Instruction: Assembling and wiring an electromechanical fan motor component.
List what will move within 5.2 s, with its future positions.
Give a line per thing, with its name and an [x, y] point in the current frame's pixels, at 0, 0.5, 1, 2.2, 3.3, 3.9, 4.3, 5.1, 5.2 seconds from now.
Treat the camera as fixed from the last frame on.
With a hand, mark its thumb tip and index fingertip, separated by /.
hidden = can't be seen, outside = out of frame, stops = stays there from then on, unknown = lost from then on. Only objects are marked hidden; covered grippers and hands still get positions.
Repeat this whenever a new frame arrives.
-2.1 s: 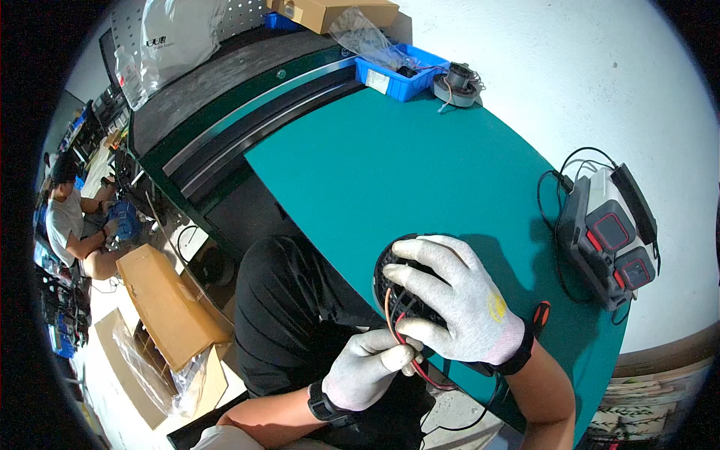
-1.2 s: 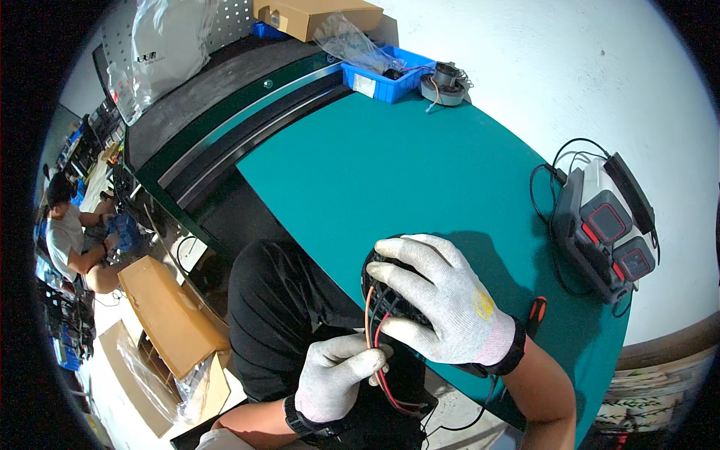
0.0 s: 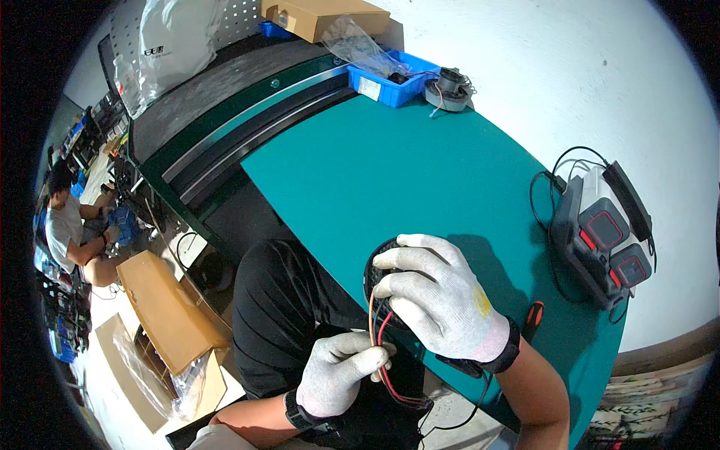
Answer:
black round fan motor with attached wires: [388, 281] hidden hidden hidden [399, 287] [386, 302] [388, 292] [393, 289] [395, 289]
left hand: [381, 353]/[391, 353] [374, 353]/[384, 351] [360, 350]/[372, 351] [374, 359]/[384, 353] [369, 340]/[380, 337] [371, 337]/[381, 344] stops
right hand: [393, 300]/[379, 284] [369, 295]/[382, 291] [361, 296]/[378, 291] [374, 277]/[371, 281] [401, 288]/[384, 256] [372, 292]/[360, 290] [363, 291]/[367, 287] [395, 259]/[369, 257] [398, 258]/[374, 255]

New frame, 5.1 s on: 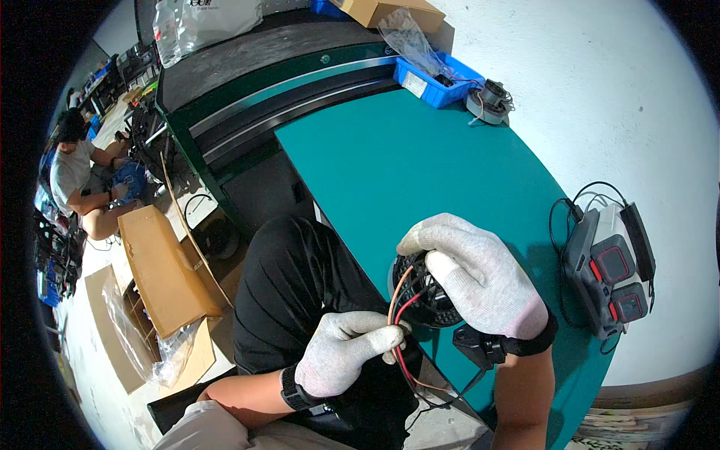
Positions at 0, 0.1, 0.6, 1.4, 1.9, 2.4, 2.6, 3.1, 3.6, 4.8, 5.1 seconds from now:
black round fan motor with attached wires: [425, 286] [427, 286] [428, 282] [435, 279] [426, 286] [427, 283] [428, 283] [435, 274] [441, 275] [433, 271] [430, 271]
left hand: [397, 332]/[404, 335] [396, 333]/[404, 336] [399, 337]/[404, 340] [394, 334]/[401, 336] [397, 332]/[398, 341] [399, 334]/[403, 341] [398, 335]/[404, 339] [384, 304]/[391, 314] [389, 302]/[395, 306] [374, 354]/[378, 360] [355, 329]/[357, 335]
right hand: [437, 256]/[412, 251] [439, 256]/[416, 250] [413, 271]/[413, 267] [473, 235]/[470, 223] [423, 281]/[414, 258] [420, 295]/[407, 261] [426, 289]/[411, 259] [449, 320]/[456, 301] [380, 353]/[382, 347] [378, 378]/[369, 383] [376, 384]/[360, 385]

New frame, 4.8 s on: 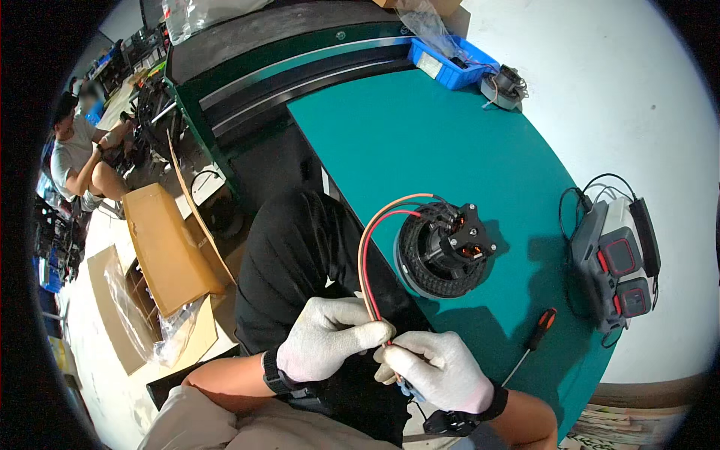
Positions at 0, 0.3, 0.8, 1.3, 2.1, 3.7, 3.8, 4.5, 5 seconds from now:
left hand: [385, 331]/[387, 337] [366, 304]/[367, 311] [355, 293]/[356, 299] [344, 286]/[350, 292] [347, 287]/[353, 291] [336, 283]/[350, 290] [337, 283]/[351, 290] [356, 301]/[364, 306] [375, 319]/[388, 322]
right hand: [386, 357]/[377, 362] [385, 363]/[367, 364] [380, 380]/[360, 351] [380, 384]/[358, 353] [375, 383]/[356, 359] [372, 387]/[355, 357] [371, 389]/[356, 359] [371, 382]/[360, 355] [380, 361]/[378, 364]

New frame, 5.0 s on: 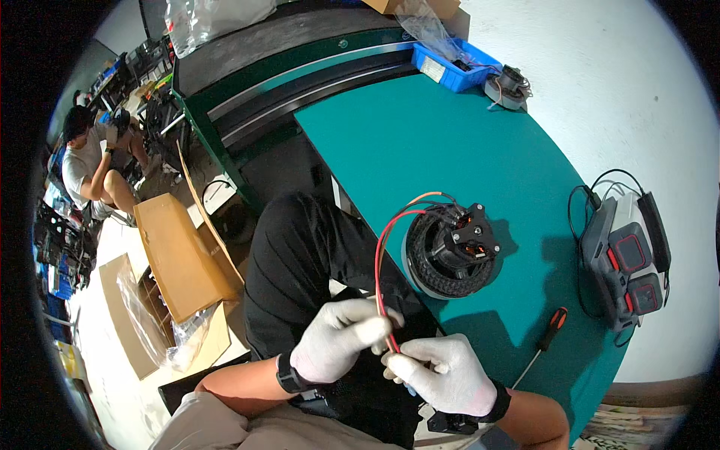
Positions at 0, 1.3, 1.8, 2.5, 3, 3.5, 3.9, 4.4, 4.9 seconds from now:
left hand: [384, 321]/[398, 325] [362, 261]/[391, 278] [361, 255]/[401, 276] [344, 286]/[377, 295] [348, 293]/[377, 324] [368, 300]/[398, 317] [380, 307]/[403, 317] [385, 306]/[406, 318] [383, 301]/[409, 303]
right hand: [390, 363]/[388, 366] [395, 383]/[418, 391] [396, 378]/[417, 385] [397, 383]/[419, 388] [446, 355]/[449, 343] [475, 310]/[470, 288] [479, 314]/[476, 278] [467, 302]/[473, 283] [450, 331]/[440, 310]

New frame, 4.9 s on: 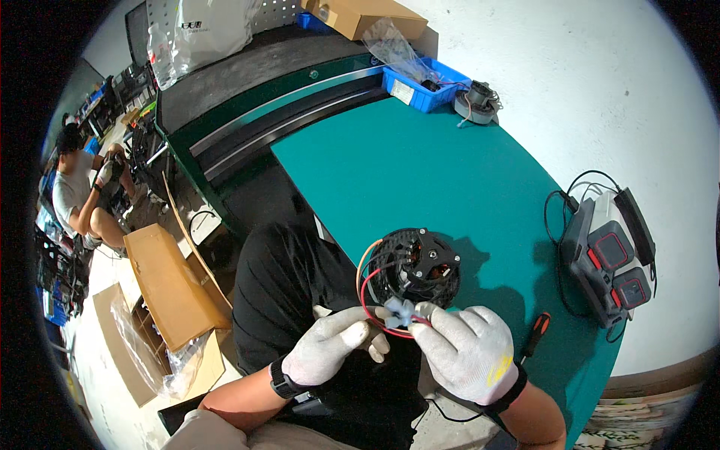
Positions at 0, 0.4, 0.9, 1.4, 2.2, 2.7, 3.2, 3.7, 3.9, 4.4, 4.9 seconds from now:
left hand: [361, 321]/[388, 322] [344, 296]/[370, 349] [381, 361]/[374, 391] [380, 363]/[373, 388] [390, 384]/[386, 390] [346, 269]/[359, 269] [367, 295]/[381, 295] [392, 334]/[402, 332] [393, 336]/[407, 332] [391, 334]/[404, 332] [390, 342]/[401, 344]
right hand: [428, 346]/[415, 327] [415, 366]/[409, 352] [403, 377]/[401, 363] [404, 374]/[404, 361] [398, 358]/[375, 330] [396, 366]/[367, 360] [411, 342]/[395, 326] [410, 361]/[420, 355] [420, 360]/[424, 354] [477, 286]/[421, 325] [422, 334]/[432, 317]

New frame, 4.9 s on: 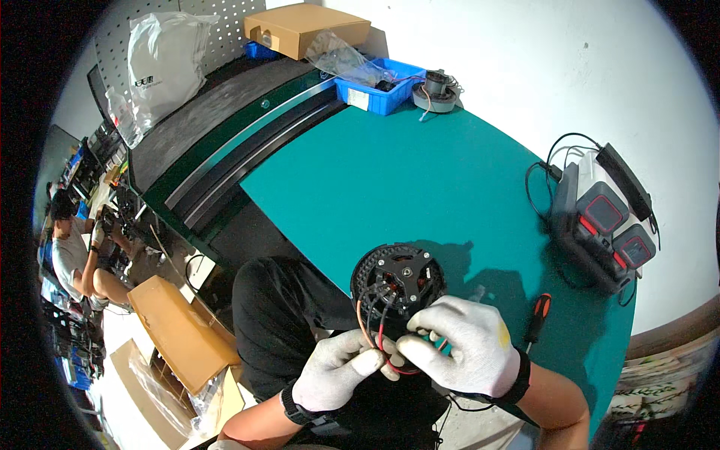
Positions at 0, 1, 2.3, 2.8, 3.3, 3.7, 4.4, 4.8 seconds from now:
black round fan motor with attached wires: [397, 286] [437, 273] [442, 276] [441, 281] [446, 281] [435, 282] [444, 279] [438, 281]
left hand: [380, 356]/[395, 354] [415, 328]/[420, 310] [434, 334]/[434, 326] [431, 360]/[444, 354] [410, 414]/[415, 410] [399, 395]/[399, 370] [432, 351]/[441, 352] [462, 383]/[452, 340]
right hand: [408, 344]/[415, 326] [453, 267]/[453, 236] [450, 268]/[446, 243] [449, 268]/[448, 243] [447, 266]/[448, 242] [448, 265]/[451, 246] [447, 267]/[449, 241] [449, 265]/[450, 239]

